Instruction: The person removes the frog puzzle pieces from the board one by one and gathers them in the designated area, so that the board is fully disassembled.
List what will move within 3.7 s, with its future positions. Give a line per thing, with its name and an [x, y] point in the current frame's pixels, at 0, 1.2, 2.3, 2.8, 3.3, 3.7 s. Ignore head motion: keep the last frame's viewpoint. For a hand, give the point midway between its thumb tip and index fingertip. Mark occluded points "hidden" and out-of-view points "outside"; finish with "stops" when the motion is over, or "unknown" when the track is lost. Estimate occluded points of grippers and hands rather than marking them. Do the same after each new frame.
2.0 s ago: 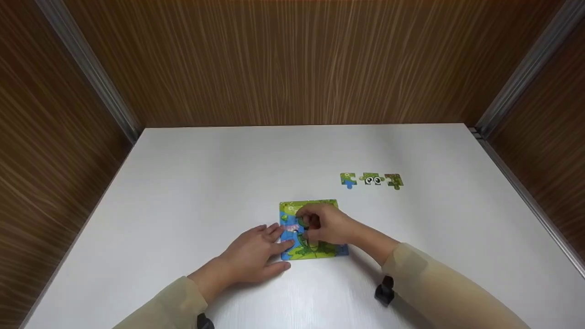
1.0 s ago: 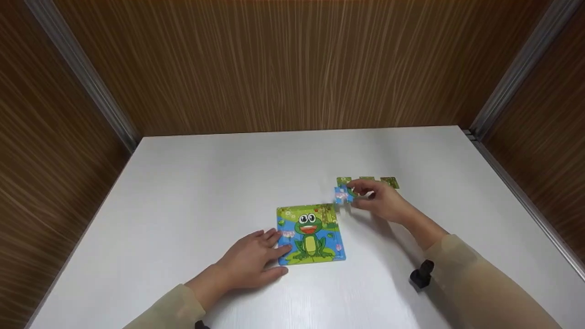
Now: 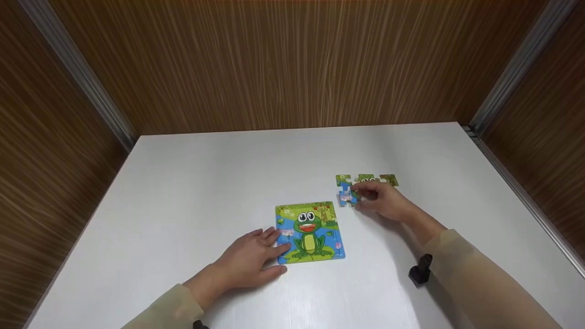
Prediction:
right hand: [359, 195] [359, 200] [350, 198] [322, 219] [317, 223] unknown

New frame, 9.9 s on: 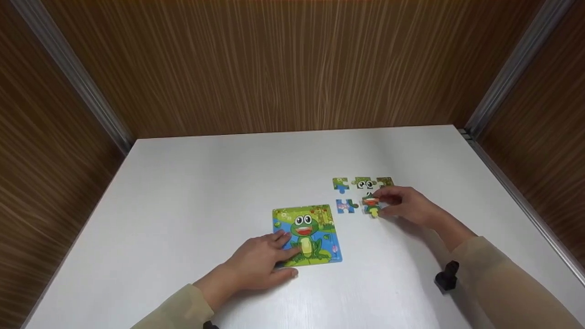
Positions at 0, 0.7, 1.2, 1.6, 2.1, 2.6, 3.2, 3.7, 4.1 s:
right hand: [380, 202] [378, 202] [378, 202] [378, 200] [368, 199] [338, 211] [322, 227] [322, 231] [321, 231]

